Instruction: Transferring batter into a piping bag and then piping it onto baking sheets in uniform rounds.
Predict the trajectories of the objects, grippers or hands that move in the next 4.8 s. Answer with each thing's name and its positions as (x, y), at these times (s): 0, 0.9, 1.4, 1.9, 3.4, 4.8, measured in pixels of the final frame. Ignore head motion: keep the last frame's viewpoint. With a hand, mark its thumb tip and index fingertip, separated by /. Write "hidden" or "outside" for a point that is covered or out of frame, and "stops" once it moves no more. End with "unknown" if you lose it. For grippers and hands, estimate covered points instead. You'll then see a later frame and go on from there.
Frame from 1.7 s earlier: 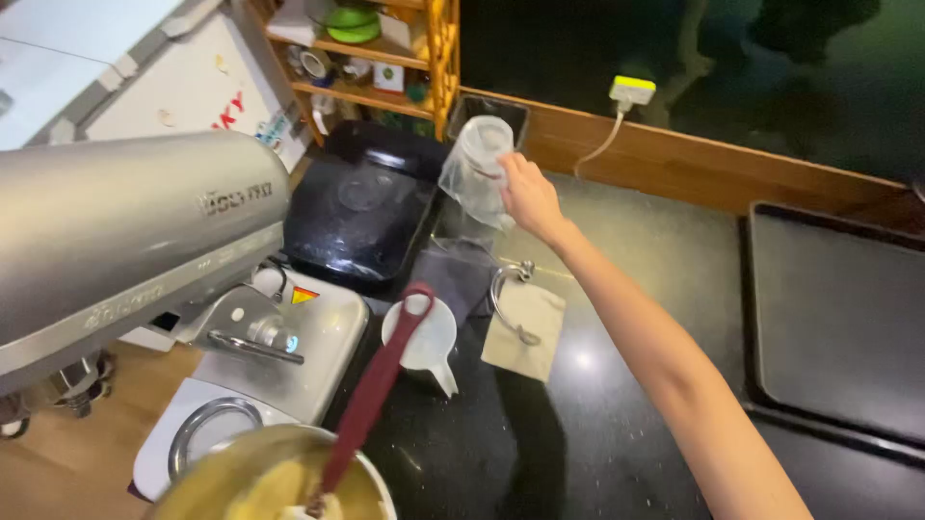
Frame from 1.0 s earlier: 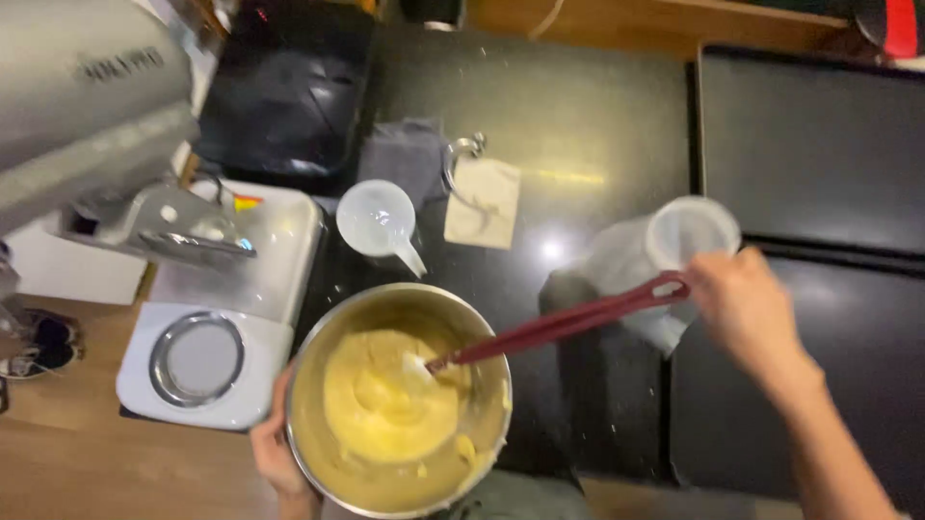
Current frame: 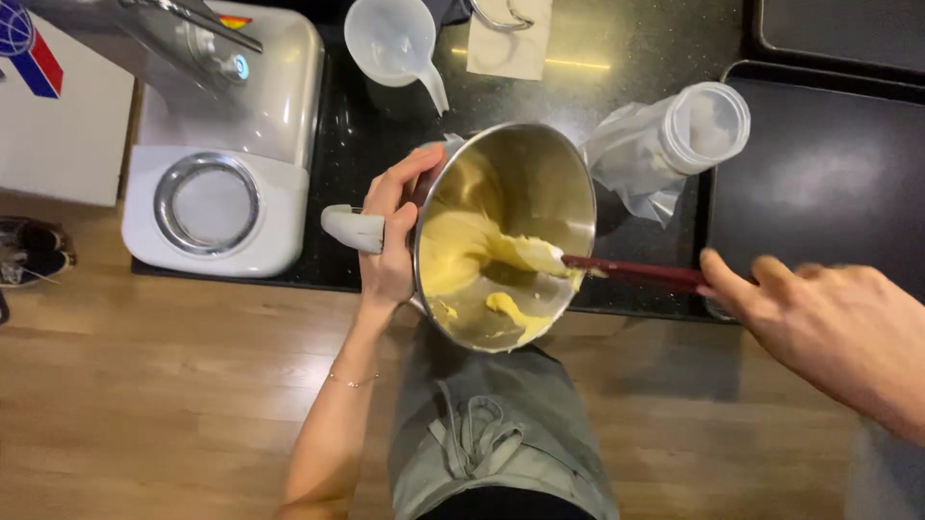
steel mixing bowl: (503, 237) (651, 411) (498, 356) (370, 323) (320, 294) (369, 269)
maroon-handled spatula: (636, 273) (675, 164) (704, 138) (657, 172) (678, 266) (650, 312)
left hand: (409, 205)/(429, 159) (444, 214)/(470, 158) (422, 177)/(459, 138) (413, 175)/(456, 147) (432, 236)/(457, 185) (412, 196)/(458, 164)
right hand: (739, 309)/(717, 257) (670, 193)/(667, 167) (712, 166)/(718, 143) (592, 191)/(561, 167) (719, 298)/(725, 277) (622, 309)/(635, 293)

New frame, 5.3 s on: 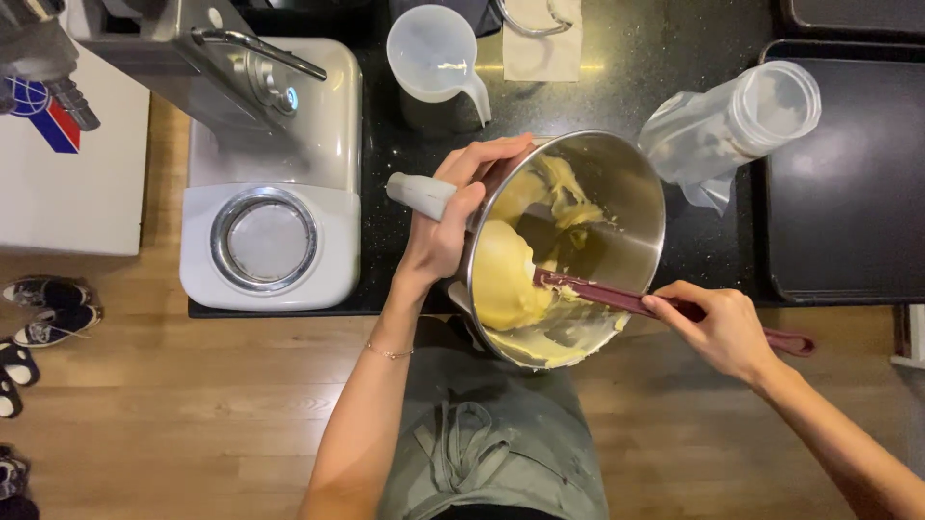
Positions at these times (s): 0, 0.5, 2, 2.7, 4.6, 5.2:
steel mixing bowl: (561, 250) (530, 200) (455, 195) stops
maroon-handled spatula: (643, 305) (642, 258) (756, 126) outside outside outside
plastic piping bag: (714, 137) (714, 137) (684, 194) (712, 346) (853, 170) (819, 194)
clear plastic jar: (740, 121) (740, 121) (734, 191) (846, 371) outside (859, 157)
left hand: (480, 187)/(518, 149) (399, 187)/(420, 143) (722, 194)/(677, 145) (808, 350)/(662, 259) (921, 156)/(804, 107) (857, 175)/(767, 128)
right hand: (652, 304)/(656, 297) (684, 261)/(681, 282) (849, 122)/(814, 134) outside outside outside

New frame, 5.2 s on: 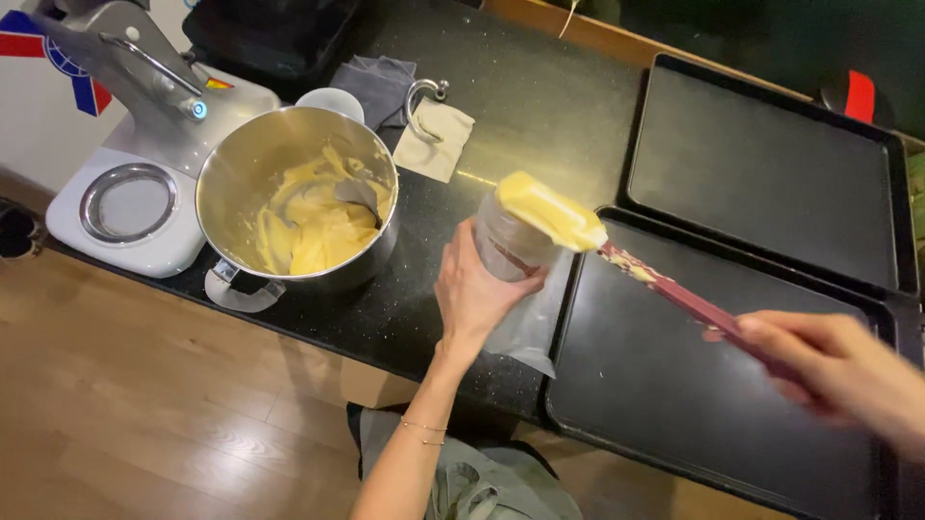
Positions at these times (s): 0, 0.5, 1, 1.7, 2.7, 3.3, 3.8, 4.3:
steel mixing bowl: (298, 199) (298, 199) (298, 199) (324, 242) (307, 193) (299, 205) (305, 213) (305, 213)
maroon-handled spatula: (679, 293) (622, 228) (558, 156) (495, 174) (496, 313) (493, 226) (482, 143) (499, 119)
plastic piping bag: (520, 282) (499, 275) (484, 290) (484, 290) (484, 290) (484, 290) (484, 290) (402, 372)
clear plastic jar: (515, 248) (494, 268) (472, 282) (472, 282) (472, 282) (472, 282) (472, 282) (390, 351)
left hand: (544, 273)/(480, 219) (517, 292)/(465, 239) (475, 341)/(425, 274) (226, 268)/(258, 237) (205, 243)/(247, 191) (204, 253)/(229, 201) (519, 342)/(436, 269) (433, 363)/(370, 314)

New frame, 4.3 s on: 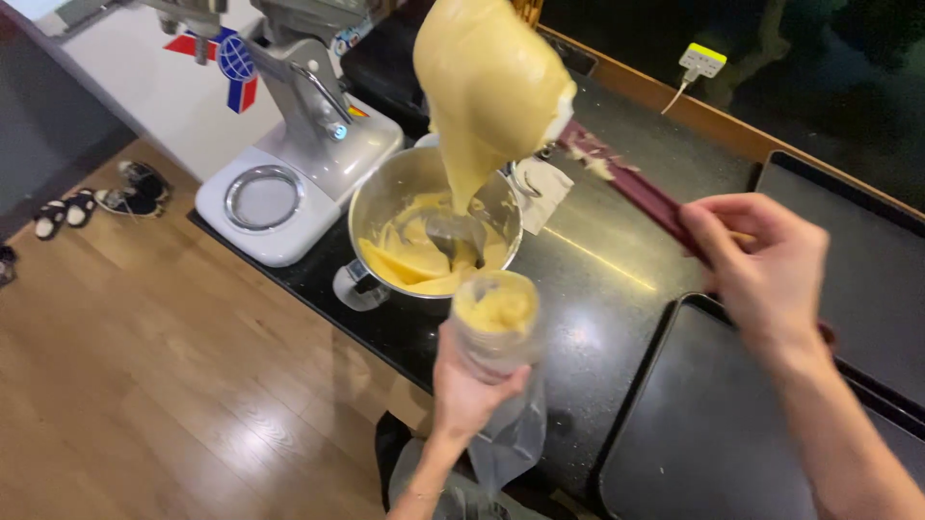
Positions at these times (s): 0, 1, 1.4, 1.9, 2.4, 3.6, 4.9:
maroon-handled spatula: (622, 176) (860, 364) (901, 346) (892, 373) (896, 266) (603, 261) (603, 261)
plastic piping bag: (499, 368) (693, 266) (698, 279) (646, 326) (596, 321) (651, 327) outside
clear plastic jar: (496, 347) (691, 289) (713, 276) (659, 314) (598, 321) (738, 457) (738, 457)
left hand: (530, 368)/(482, 313) (713, 304)/(682, 212) (743, 292)/(682, 224) (678, 314)/(626, 275) (616, 355)/(578, 279) (602, 286)/(618, 311) outside
right hand: (692, 211)/(690, 210) (916, 408)/outside outside outside outside (698, 363)/(658, 357) unknown

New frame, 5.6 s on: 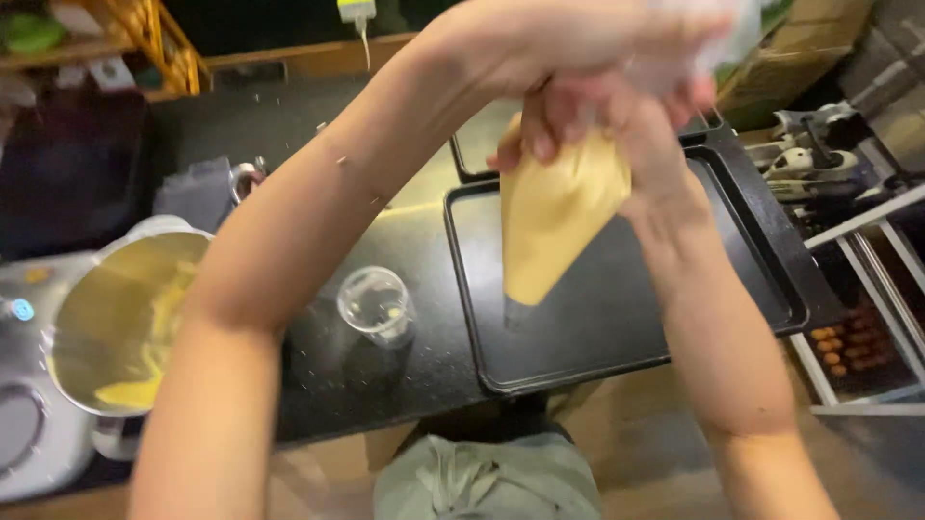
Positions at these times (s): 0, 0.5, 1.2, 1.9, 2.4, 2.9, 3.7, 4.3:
plastic piping bag: (561, 209) (621, 144) (746, 153) (591, 131) (494, 171) (477, 177) (473, 151) (469, 186)
left hand: (692, 51)/(656, 65) outside (843, 167)/(888, 125) (502, 135)/(498, 113) (468, 183)/(488, 179) (454, 192)/(476, 188) (451, 175)/(474, 170) (446, 207)/(468, 195)
right hand: (583, 65)/(564, 123) (671, 29)/outside (740, 154)/(730, 139) (657, 114)/(636, 112) (540, 143)/(525, 147) (504, 148)/(492, 161) (501, 117)/(491, 134) (490, 162)/(478, 176)

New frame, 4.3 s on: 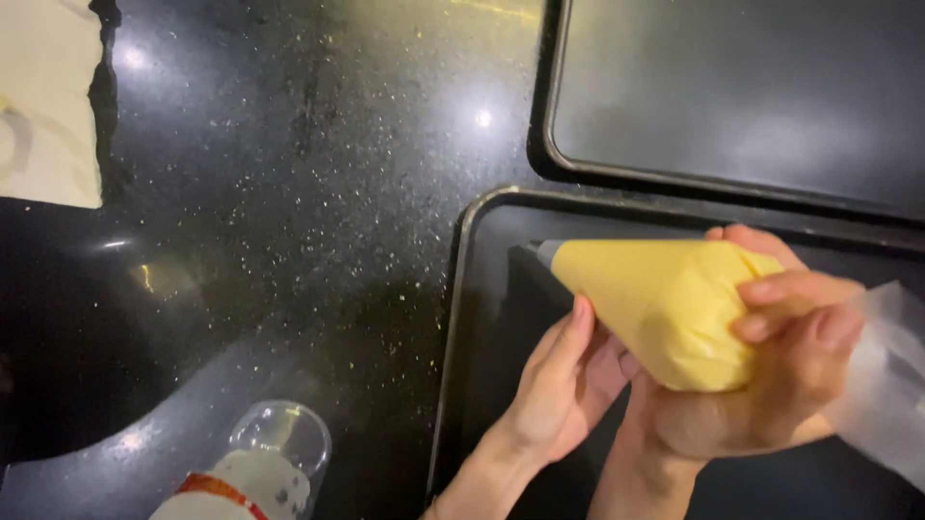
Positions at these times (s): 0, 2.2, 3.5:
plastic piping bag: (679, 308) (681, 302) (672, 282)
left hand: (578, 301)/(641, 283) (582, 301)/(638, 281) (592, 311)/(642, 264)
right hand: (845, 349)/(746, 327) (865, 397)/(774, 407) unknown

